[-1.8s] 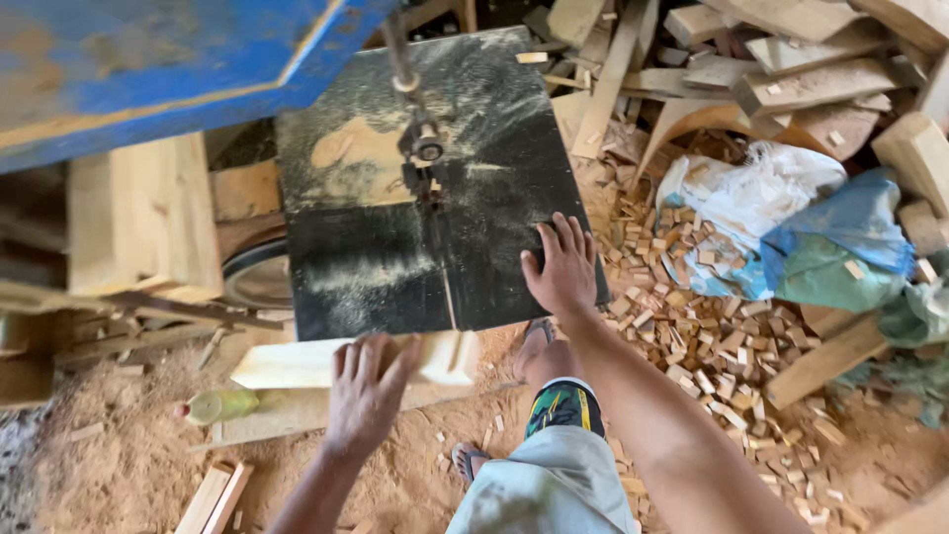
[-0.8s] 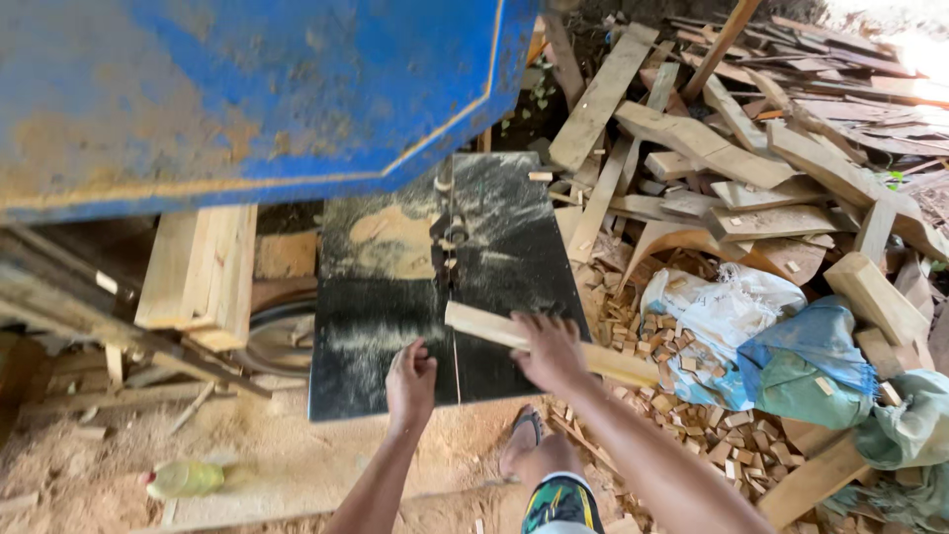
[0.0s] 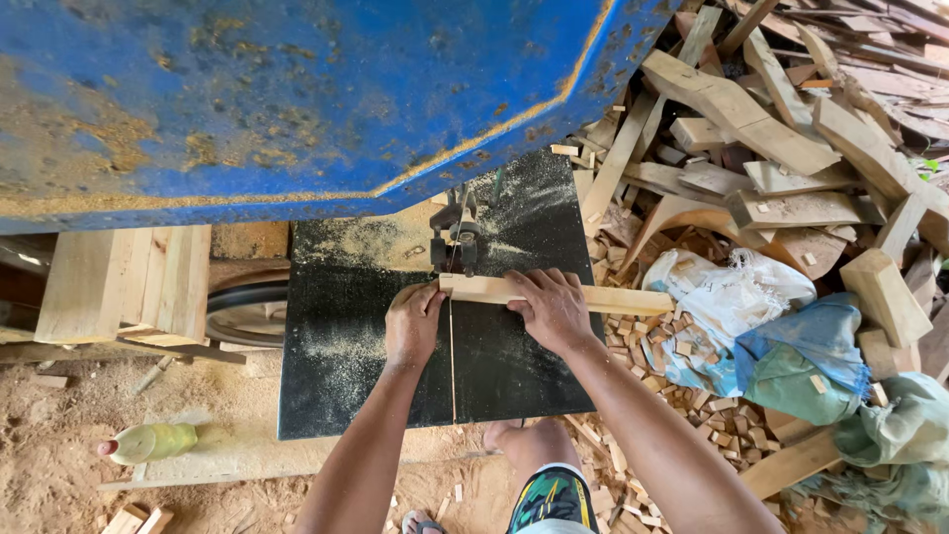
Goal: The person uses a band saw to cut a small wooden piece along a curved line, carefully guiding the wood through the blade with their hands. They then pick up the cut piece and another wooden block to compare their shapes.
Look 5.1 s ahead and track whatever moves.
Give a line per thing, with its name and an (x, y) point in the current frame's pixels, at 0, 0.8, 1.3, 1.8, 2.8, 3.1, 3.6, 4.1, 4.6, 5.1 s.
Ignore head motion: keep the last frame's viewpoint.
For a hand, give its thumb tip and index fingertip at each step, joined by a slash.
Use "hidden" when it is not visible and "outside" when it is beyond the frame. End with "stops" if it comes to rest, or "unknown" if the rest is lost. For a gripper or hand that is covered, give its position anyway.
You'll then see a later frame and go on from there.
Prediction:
pale wooden plank with notched ends: (555, 295) (554, 289) (552, 289) (553, 287) (554, 285) (554, 284) (552, 321) (537, 436) (456, 424) (417, 407)
left hand: (440, 292)/(435, 282) (441, 288)/(437, 279) (439, 284)/(435, 277) (440, 284)/(435, 277) (440, 283)/(436, 276) (440, 281)/(436, 274) (431, 333)/(427, 322) (388, 433)/(395, 414) (422, 527)/(415, 462) (430, 532)/(395, 464)
right hand: (514, 301)/(509, 272) (514, 297)/(509, 269) (511, 296)/(506, 268) (510, 295)/(506, 266) (512, 291)/(506, 265) (511, 291)/(507, 264) (510, 337)/(502, 308) (510, 456)/(496, 441) (449, 477)/(418, 468) (391, 403)/(448, 345)

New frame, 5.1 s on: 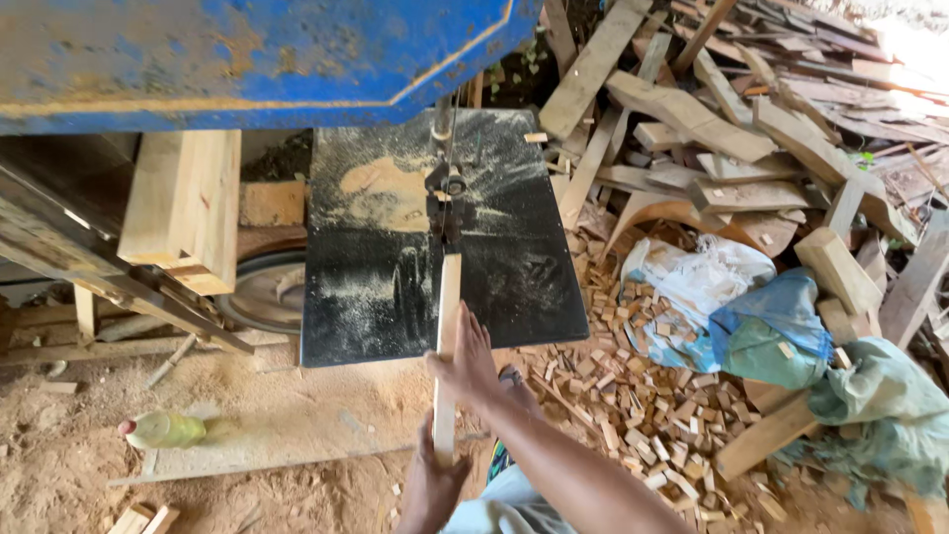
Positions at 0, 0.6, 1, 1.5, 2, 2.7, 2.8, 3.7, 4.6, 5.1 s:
pale wooden plank with notched ends: (446, 357) (439, 318) (438, 317) (438, 315) (438, 314) (444, 311) stops
left hand: (464, 464)/(429, 411) (437, 425)/(422, 373) (437, 424)/(419, 372) (436, 420)/(418, 369) (437, 421)/(419, 370) (448, 416)/(430, 364) (447, 417)/(430, 365) (455, 413)/(437, 363) stops
right hand: (425, 351)/(469, 307) (419, 316)/(458, 275) (420, 313)/(459, 273) (420, 311)/(458, 271) (421, 309)/(458, 270) (429, 309)/(462, 267) stops

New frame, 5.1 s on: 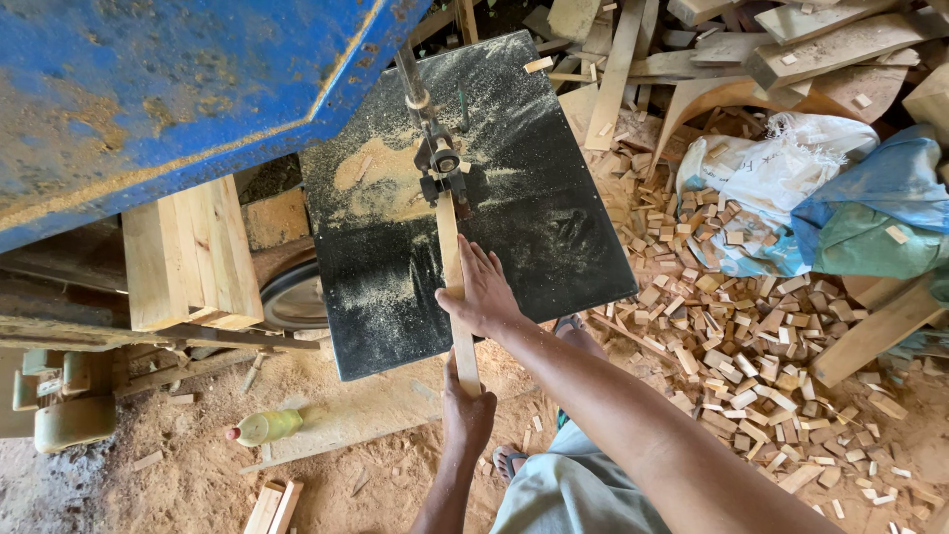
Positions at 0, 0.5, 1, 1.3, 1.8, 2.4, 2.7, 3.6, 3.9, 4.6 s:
left hand: (482, 400)/(453, 349) (477, 428)/(452, 372) (478, 410)/(451, 355) (482, 409)/(455, 354) (480, 410)/(452, 354) (483, 408)/(453, 354) (482, 408)/(453, 355) stops
right hand: (440, 295)/(464, 237) (440, 312)/(474, 256) (440, 298)/(470, 244) (440, 299)/(469, 243) (442, 297)/(469, 242) stops

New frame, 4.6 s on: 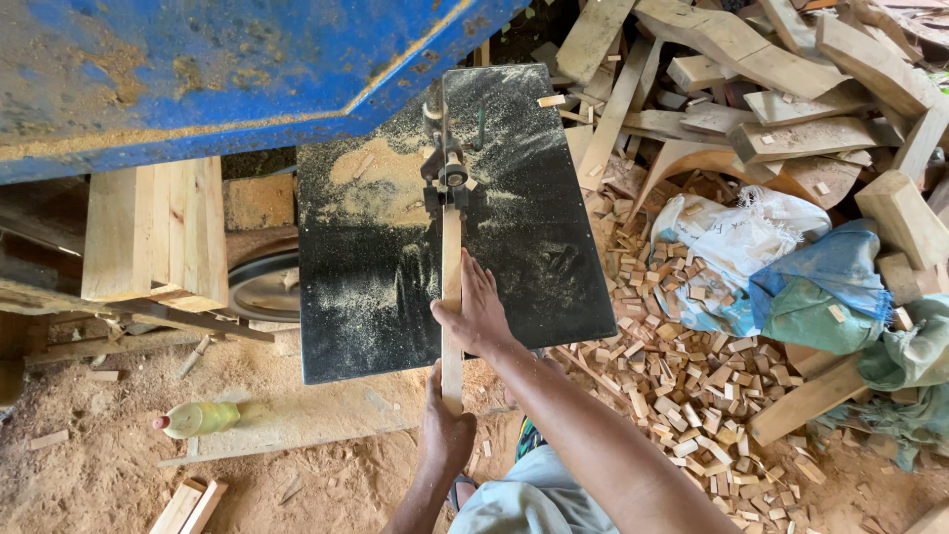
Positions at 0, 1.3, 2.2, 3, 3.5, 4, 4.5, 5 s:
pale wooden plank with notched ends: (451, 309) (422, 440) (349, 255) (353, 228) stops
left hand: (462, 420)/(439, 362) (433, 452)/(403, 401) (408, 265)/(399, 244) (411, 246)/(409, 220) (411, 244)/(408, 221) stops
right hand: (436, 302)/(469, 250) (446, 467)/(453, 397) (552, 285)/(569, 256) stops

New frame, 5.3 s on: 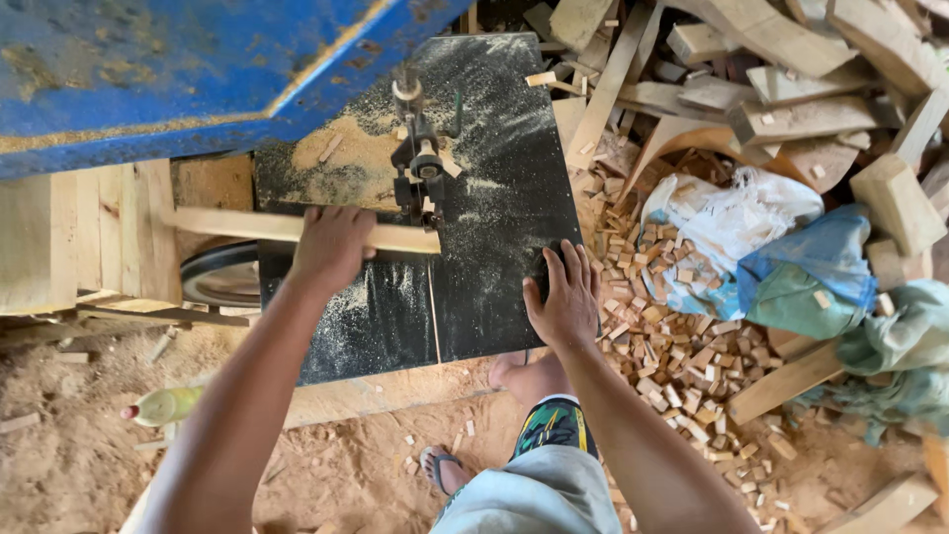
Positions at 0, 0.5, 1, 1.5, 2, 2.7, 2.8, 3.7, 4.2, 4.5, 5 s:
pale wooden plank with notched ends: (304, 230) (354, 387) (467, 345) (545, 292) (542, 268) (544, 256) (543, 253) (541, 252) (539, 249) (543, 250) (540, 372)
left hand: (371, 244)/(369, 229) (398, 389)/(409, 369) (477, 370)/(448, 345) (418, 267)/(408, 249) (416, 239)/(413, 231) (418, 236)/(414, 226) (418, 235)/(414, 225) (418, 234)/(415, 226) (417, 230)/(415, 224) (419, 228)/(414, 221) (411, 342)/(404, 346)
right hand: (529, 280)/(551, 248) (525, 313)/(541, 278) (489, 390)/(491, 351) (493, 290)/(496, 251) (491, 269)/(491, 232) (493, 261)/(491, 224) (493, 260)/(490, 224) (493, 257)/(491, 221) (491, 254)/(489, 218) (491, 252)/(488, 216) (501, 379)/(484, 345)

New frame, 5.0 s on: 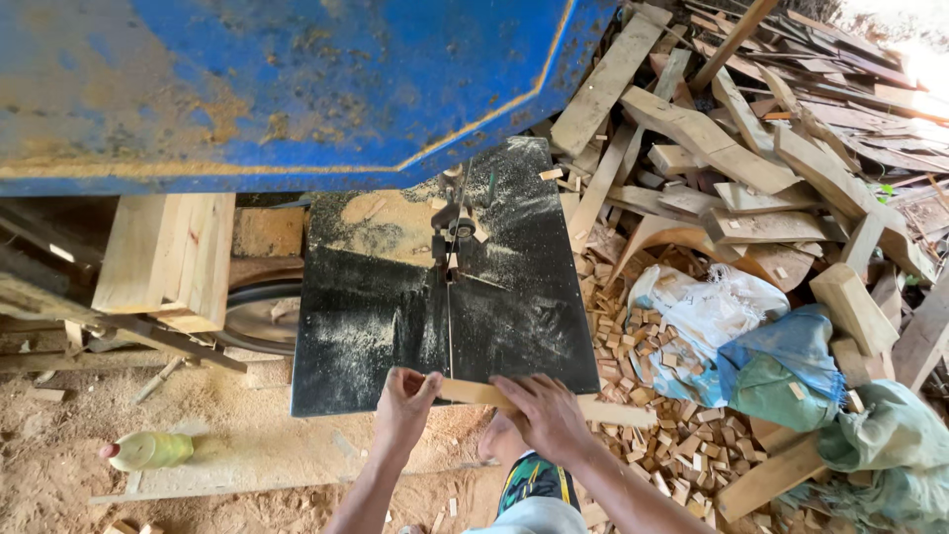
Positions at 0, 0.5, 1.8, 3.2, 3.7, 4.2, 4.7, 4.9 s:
pale wooden plank with notched ends: (543, 403) (673, 462) (505, 486) (419, 420) (429, 370) (433, 357) stops
left hand: (431, 372)/(422, 377) outside/(601, 465) outside/(562, 507) (412, 519)/(397, 448) (426, 481)/(403, 414) (428, 469)/(408, 399) stops
right hand: (509, 407)/(497, 375) (663, 448)/(679, 417) (503, 531)/(533, 483) (401, 415)/(450, 356) (415, 355)/(451, 312) (423, 341)/(453, 301) stops

